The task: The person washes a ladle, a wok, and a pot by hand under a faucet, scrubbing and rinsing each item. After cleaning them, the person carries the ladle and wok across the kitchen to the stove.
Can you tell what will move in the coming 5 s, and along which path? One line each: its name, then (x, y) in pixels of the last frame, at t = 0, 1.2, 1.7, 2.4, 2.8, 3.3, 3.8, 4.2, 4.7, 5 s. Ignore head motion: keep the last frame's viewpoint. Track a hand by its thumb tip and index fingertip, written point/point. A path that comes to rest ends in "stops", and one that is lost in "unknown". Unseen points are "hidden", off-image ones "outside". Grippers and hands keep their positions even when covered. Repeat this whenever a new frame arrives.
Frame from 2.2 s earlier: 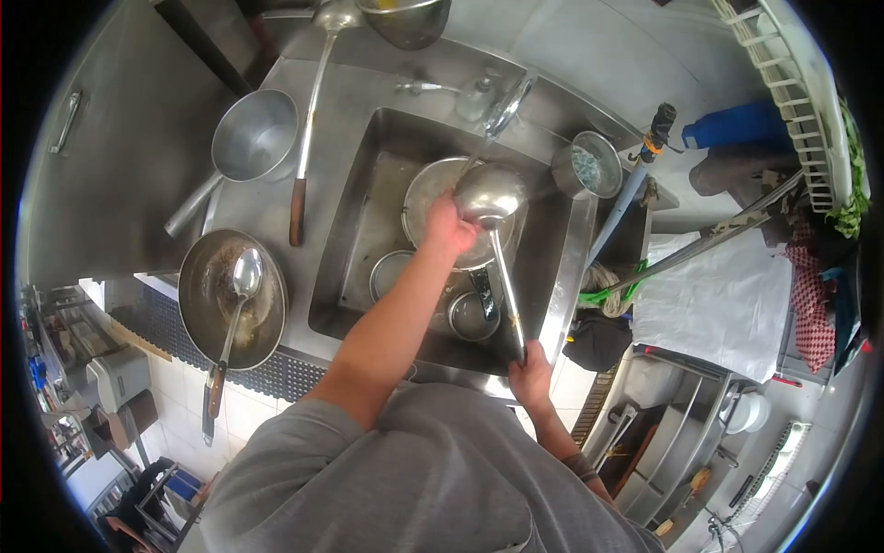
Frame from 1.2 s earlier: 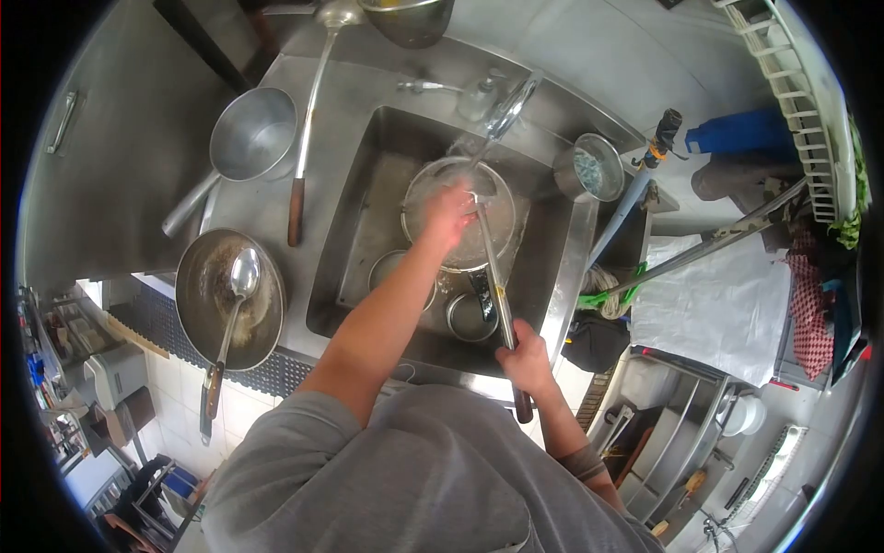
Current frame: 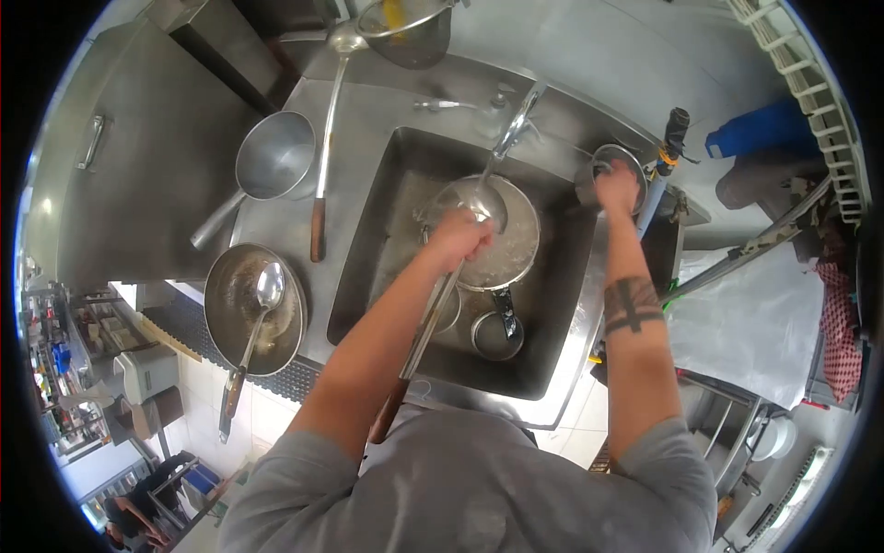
steel ladle with wooden handle: (442, 288) (458, 234) (432, 266) (396, 299) (377, 294) (375, 299) (375, 320) (496, 237) (438, 289) (468, 241)
light blue scrubbing cloth: (608, 176) (475, 215) (512, 246) (500, 254) (491, 252) (500, 221) (481, 250) (477, 234) (604, 182) (605, 182)
left hand: (492, 212)/(487, 227) (486, 262)/(474, 261) (482, 218)/(469, 230) (469, 271)/(465, 268) (449, 271)/(443, 266) (452, 259)/(439, 260) (455, 281)/(447, 278) (467, 256)/(462, 258) (460, 225)/(463, 225) (462, 185)/(468, 185)
right hand: (606, 172)/(610, 161) (473, 208)/(485, 199) (532, 228)/(518, 220) (501, 238)/(502, 238) (499, 259)/(503, 246) (501, 226)/(502, 229) (489, 241)/(492, 223) (487, 227)/(481, 229) (610, 176)/(623, 174) (579, 158)/(598, 148)

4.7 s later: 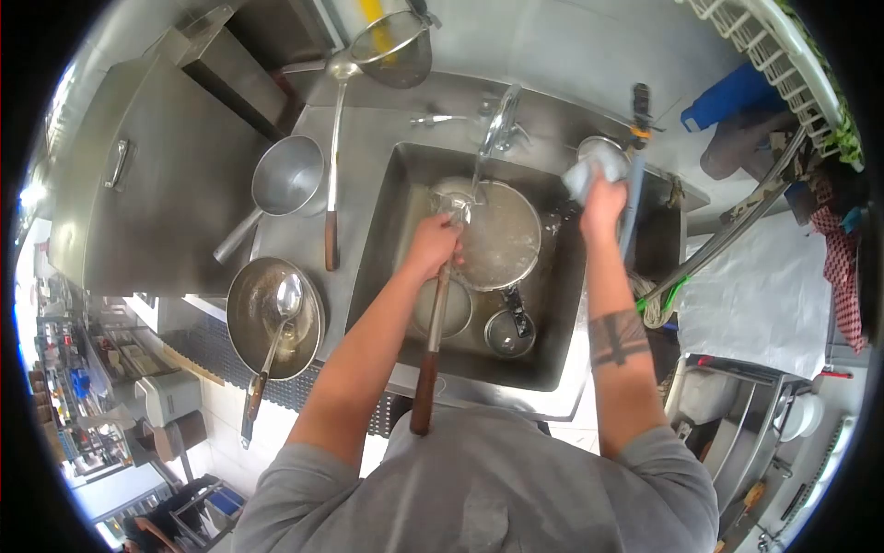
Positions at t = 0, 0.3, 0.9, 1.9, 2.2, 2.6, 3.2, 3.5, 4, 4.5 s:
steel ladle with wooden handle: (443, 283) (469, 239) (493, 211) (439, 297) (456, 244) (443, 245) (373, 248) (336, 179) (340, 163) (403, 136)
left hand: (459, 223)/(462, 223) (459, 188)/(465, 188) (454, 173)/(462, 170) (465, 235)/(472, 236) (456, 258)/(454, 238) (450, 263)/(445, 245) (376, 197)/(381, 195) (334, 104)/(347, 110) (345, 93)/(336, 87) (435, 167)/(425, 165)
right hand: (593, 163)/(607, 161) (559, 149)/(577, 138) (458, 155)/(454, 160) (467, 180)/(461, 183) (463, 188)/(457, 186) (457, 206)/(454, 203) (505, 202)/(499, 201) (499, 235)/(496, 234) (487, 215)/(484, 214) (434, 182)/(431, 191)

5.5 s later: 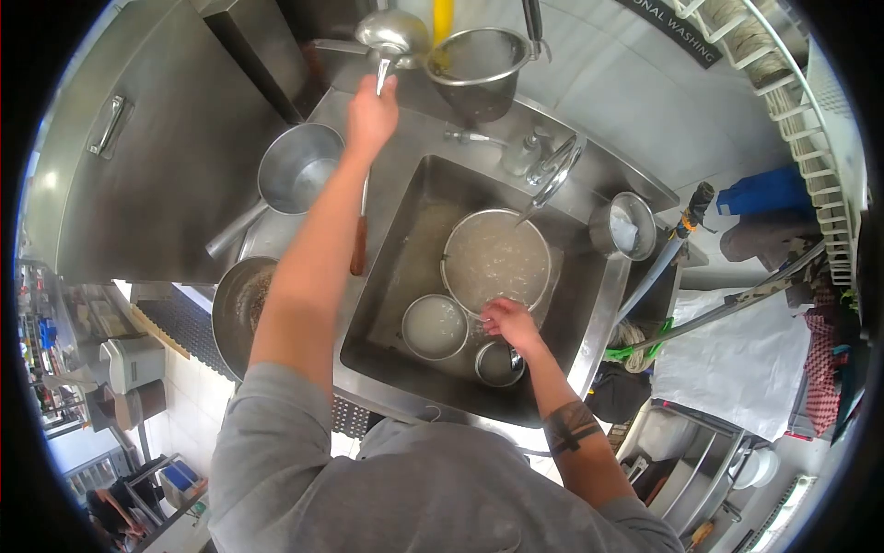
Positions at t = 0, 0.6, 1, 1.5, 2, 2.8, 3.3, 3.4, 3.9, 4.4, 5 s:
steel ladle with wooden handle: (376, 124) (384, 87) (368, 167) (368, 167) (368, 167) (368, 167) (368, 167) (364, 163) (399, 152) (436, 256) (293, 389)
steel ladle with wooden handle: (355, 165) (355, 165) (355, 165) (355, 165) (355, 165) (355, 165) (355, 165) (344, 167) (380, 156) (417, 264) (285, 402)
dark wok with black handle: (242, 315) (242, 315) (242, 315) (242, 315) (242, 315) (242, 315) (188, 368) (168, 369) (163, 380) (193, 484) (186, 524)
steel serving spoon with wooden handle: (266, 344) (266, 344) (266, 344) (266, 344) (266, 344) (266, 344) (270, 344) (268, 346) (269, 341) (265, 388) (234, 453)
left hand: (393, 75)/(379, 81) (410, 115)/(404, 102) (508, 237)/(504, 230) (520, 223)/(550, 236) (507, 206)/(517, 205) (279, 387)/(269, 376) (232, 406)/(236, 403) (232, 408)/(238, 406) (243, 417)/(240, 411) (273, 473)/(270, 469) (258, 515)/(263, 515)
right hand: (488, 305)/(484, 306) (511, 217)/(504, 219) (439, 251)/(434, 247) (518, 165)/(508, 171) (509, 208)/(503, 204) (502, 230)/(497, 229) (316, 218)/(375, 178) (312, 213)/(371, 174) (372, 215)/(396, 201) (452, 349)/(460, 331) (344, 453)/(339, 440)

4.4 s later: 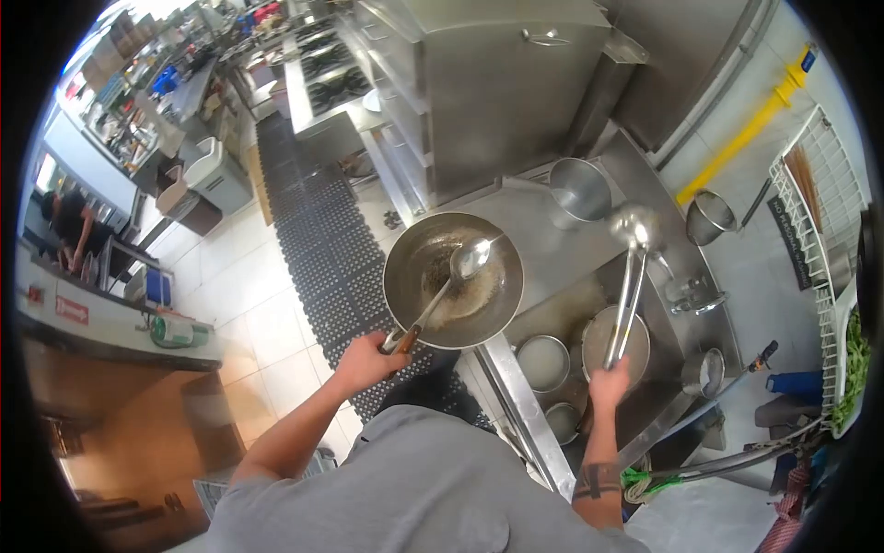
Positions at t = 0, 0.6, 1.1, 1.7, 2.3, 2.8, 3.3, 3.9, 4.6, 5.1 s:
steel ladle with wooden handle: (630, 304) (469, 313) (332, 238) (278, 146) (263, 91) (267, 60) (275, 15) outside outside outside
steel ladle with wooden handle: (620, 300) (455, 316) (326, 244) (274, 150) (259, 95) (264, 62) (273, 17) outside outside outside
dark wok with black handle: (453, 281) (326, 303) (239, 273) (216, 193) (220, 134) (224, 93) (230, 76) (242, 54) (252, 46) (263, 40)
steel serving spoon with wooden handle: (441, 293) (313, 317) (229, 281) (210, 194) (215, 134) (220, 90) (226, 74) (240, 50) (250, 43) (259, 39)
left hand: (405, 357)/(388, 354) (290, 382)/(285, 386) (210, 322)/(207, 334) (196, 209)/(192, 220) (198, 138)/(195, 147) (208, 93)/(204, 99) (214, 75)/(211, 80) (230, 50)/(227, 53) (241, 39)/(238, 42) (247, 36)/(244, 42)
right hand: (603, 366)/(615, 357) (468, 390)/(479, 376) (334, 289)/(341, 277) (279, 162)/(284, 156) (253, 101)/(259, 97) (259, 68)/(262, 65) (263, 27)/(266, 24) outside outside (254, 27)/(257, 29)

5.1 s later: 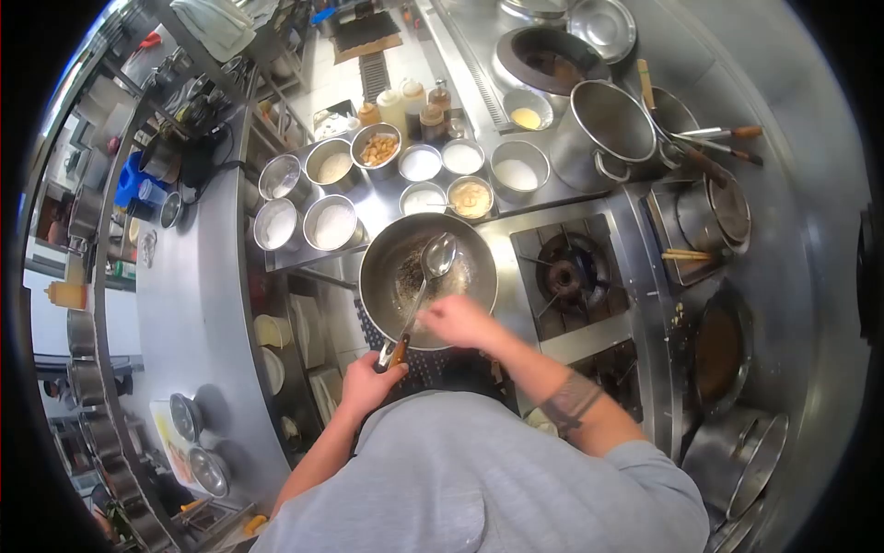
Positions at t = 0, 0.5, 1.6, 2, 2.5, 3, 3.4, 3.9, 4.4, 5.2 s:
dark wok with black handle: (428, 281) (412, 350) (395, 344) (378, 389) (421, 433) (484, 411) (535, 76) (525, 2) (480, 230) (481, 390)
steel serving spoon with wooden handle: (420, 293) (446, 358) (704, 145) (704, 145) (704, 145) (704, 145) (704, 145) (704, 145) (704, 145) hidden
left hand: (402, 366)/(387, 369) (372, 404)/(368, 415) (382, 419)/(371, 424) (364, 454)/(358, 448) (399, 496)/(396, 485) (418, 476)/(417, 464) (367, 459)/(359, 462) (358, 483)/(357, 489) (303, 455)/(302, 452) (310, 458)/(309, 456)
right hand: (424, 314)/(436, 318) (430, 386)/(427, 379) (690, 113)/(680, 109) (559, 369)/(555, 361) (416, 528)/(414, 510) (449, 503)/(453, 489) (509, 157)/(516, 164) (515, 66)/(528, 59) (437, 346)/(447, 351) (455, 438)/(457, 438)

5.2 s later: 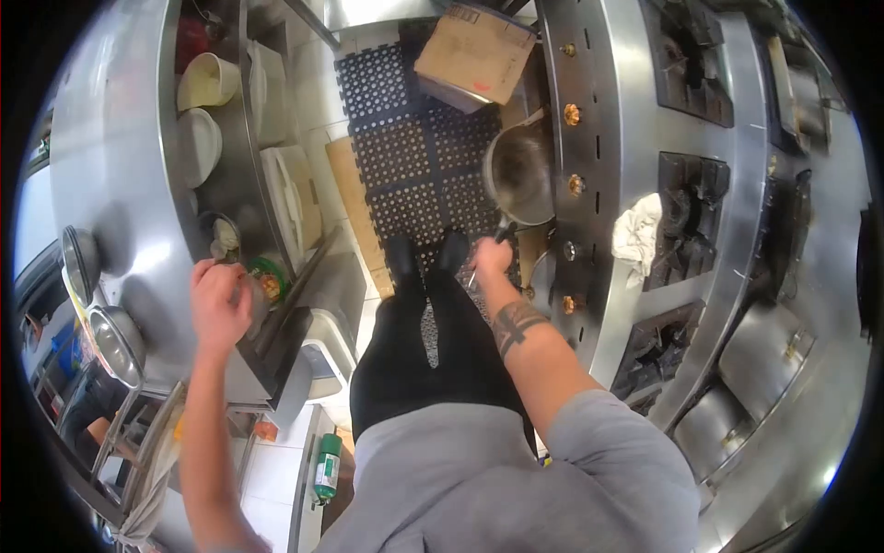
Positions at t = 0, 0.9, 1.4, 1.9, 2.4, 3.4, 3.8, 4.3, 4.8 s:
dark wok with black handle: (522, 173) (544, 288) hidden hidden hidden hidden hidden hidden hidden
left hand: (242, 275)/(241, 270) (245, 277)/(248, 270) (263, 294)/(257, 283) (507, 479)/(508, 469) (520, 483)/(518, 478) (557, 532)/(557, 531) (595, 517)/(600, 515) (622, 502)/(630, 497) (615, 508)/(616, 504)
right hand: (485, 238)/(487, 239) (458, 258)/(465, 256) (500, 421)/(502, 415) (462, 488)/(458, 485) (437, 503)/(433, 503) (488, 523)/(487, 521) (523, 537)/(522, 536) (532, 533)/(531, 531) (599, 520)/(599, 519)

